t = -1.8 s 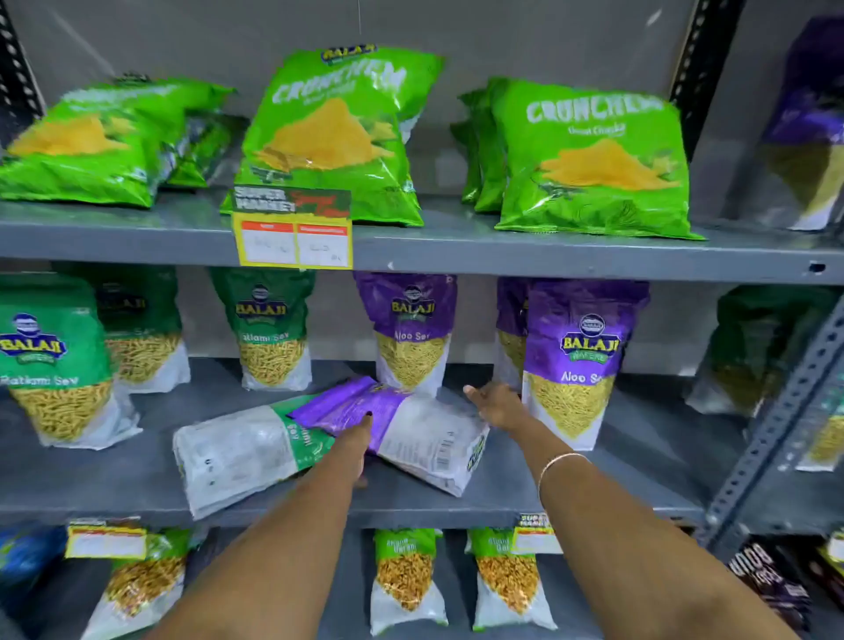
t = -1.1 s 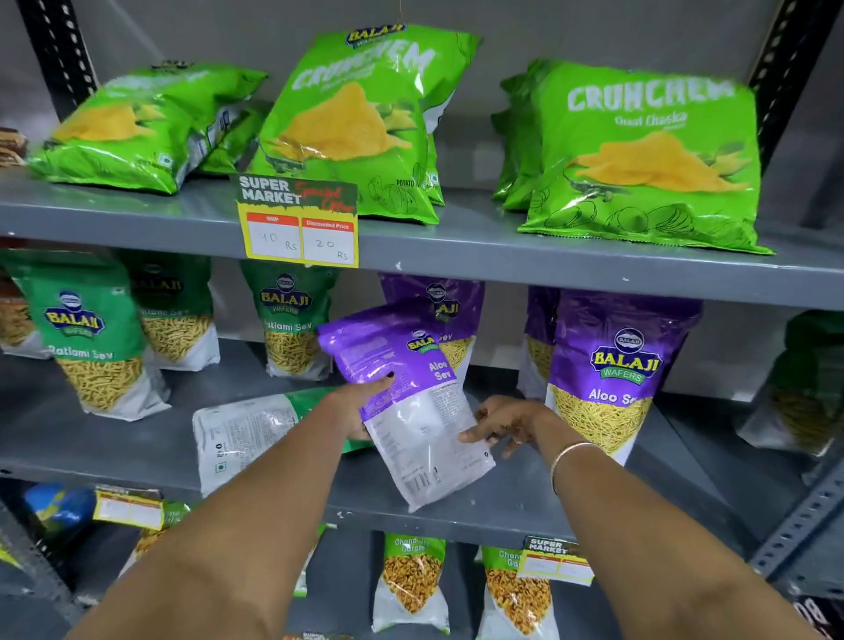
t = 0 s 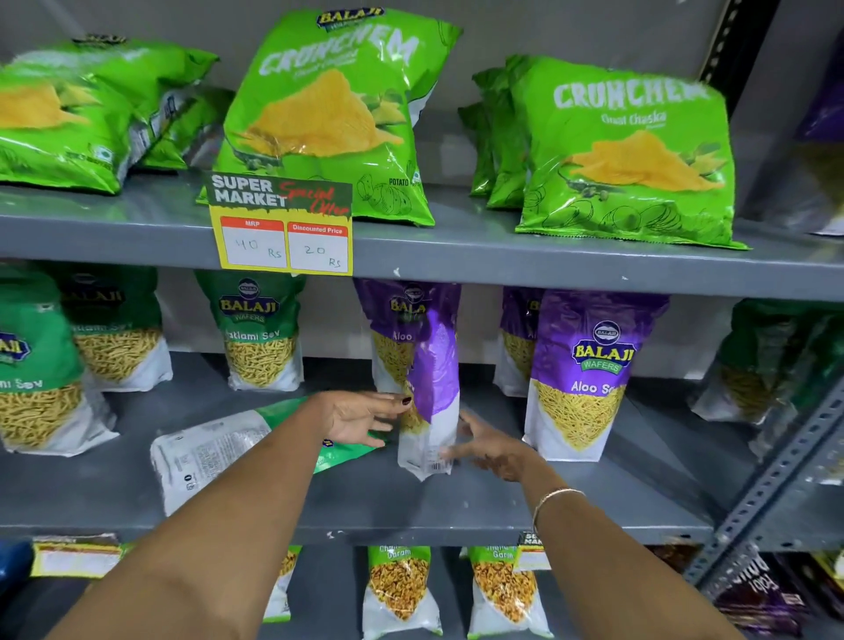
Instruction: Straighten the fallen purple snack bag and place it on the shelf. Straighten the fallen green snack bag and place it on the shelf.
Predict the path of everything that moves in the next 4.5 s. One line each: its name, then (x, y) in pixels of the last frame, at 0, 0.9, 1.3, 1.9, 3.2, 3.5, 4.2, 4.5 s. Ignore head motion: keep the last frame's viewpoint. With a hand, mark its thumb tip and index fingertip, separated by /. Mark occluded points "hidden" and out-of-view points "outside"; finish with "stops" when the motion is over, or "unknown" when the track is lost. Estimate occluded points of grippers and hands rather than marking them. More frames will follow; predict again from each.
purple Aloo Sev snack bag: (430, 389) (438, 378) (438, 379) (448, 376) stops
green Ratlami Sev snack bag: (240, 443) (240, 443) (240, 443) (249, 460) (232, 366) (234, 372) (249, 376) (248, 368)
left hand: (419, 415)/(419, 408) (410, 419)/(398, 392) (412, 424)/(392, 399) (204, 419)/(202, 420) (209, 450)/(207, 422) (185, 466)/(211, 435) (211, 409)/(214, 373) (220, 412)/(218, 390)
right hand: (440, 452)/(440, 420) (472, 437)/(471, 412) (458, 435)/(454, 408) (318, 449)/(325, 464) (235, 423)/(266, 411) (205, 434)/(261, 412) (241, 440)/(278, 398) (248, 432)/(289, 393)

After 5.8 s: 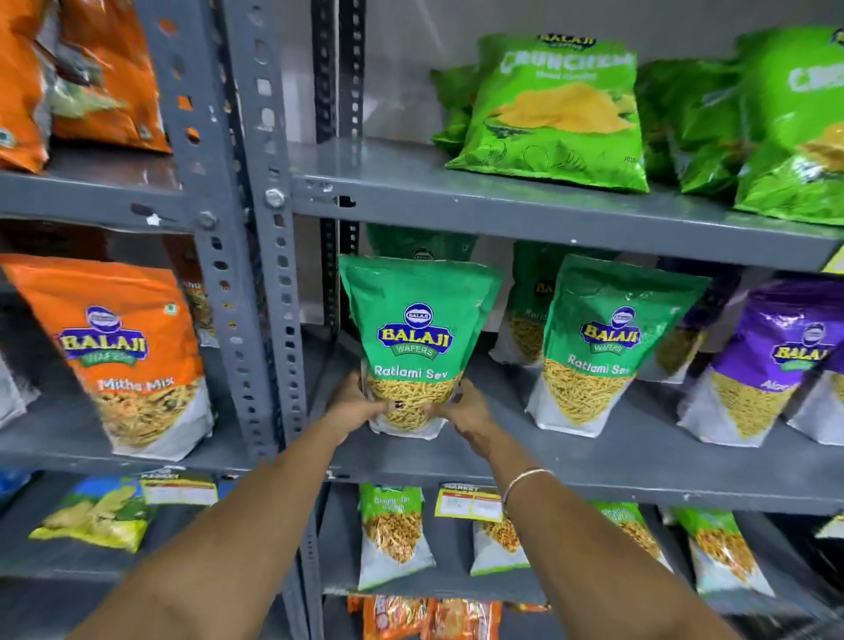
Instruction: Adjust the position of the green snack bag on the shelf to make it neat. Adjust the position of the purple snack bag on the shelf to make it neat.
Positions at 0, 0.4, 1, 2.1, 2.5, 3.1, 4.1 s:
purple Aloo Sev snack bag: (769, 363) (769, 363) (769, 363) (769, 363) (769, 363) (769, 363) (797, 389)
green Ratlami Sev snack bag: (603, 346) (603, 346) (603, 346) (595, 371) (597, 383) (583, 400) (583, 400)
green Ratlami Sev snack bag: (414, 346) (417, 373) (406, 377) stops
left hand: (393, 409)/(373, 385) (399, 443)/(369, 412) (413, 482)/(390, 511) (580, 431)/(547, 424) (587, 445)/(548, 438) (658, 495)/(615, 503) (792, 456)/(752, 422)
right hand: (421, 411)/(444, 383) (429, 437)/(455, 402) (480, 436)/(513, 413) (602, 439)/(601, 404) (614, 456)/(615, 419) (693, 451)/(703, 440) (805, 464)/(757, 419)

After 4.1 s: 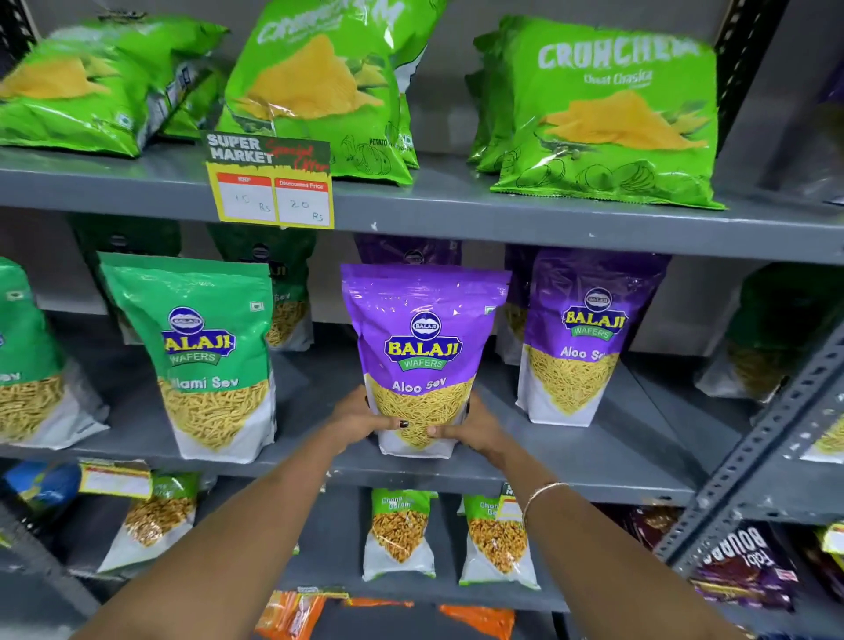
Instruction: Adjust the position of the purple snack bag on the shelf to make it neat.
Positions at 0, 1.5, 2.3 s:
purple Aloo Sev snack bag: (422, 359) (407, 369) (407, 369)
purple Aloo Sev snack bag: (584, 337) (567, 340) (596, 376)
left hand: (406, 429)/(397, 395) (553, 399)/(512, 378) (584, 440)/(530, 420)
right hand: (420, 436)/(446, 396) (587, 405)/(603, 379) (613, 454)/(618, 426)

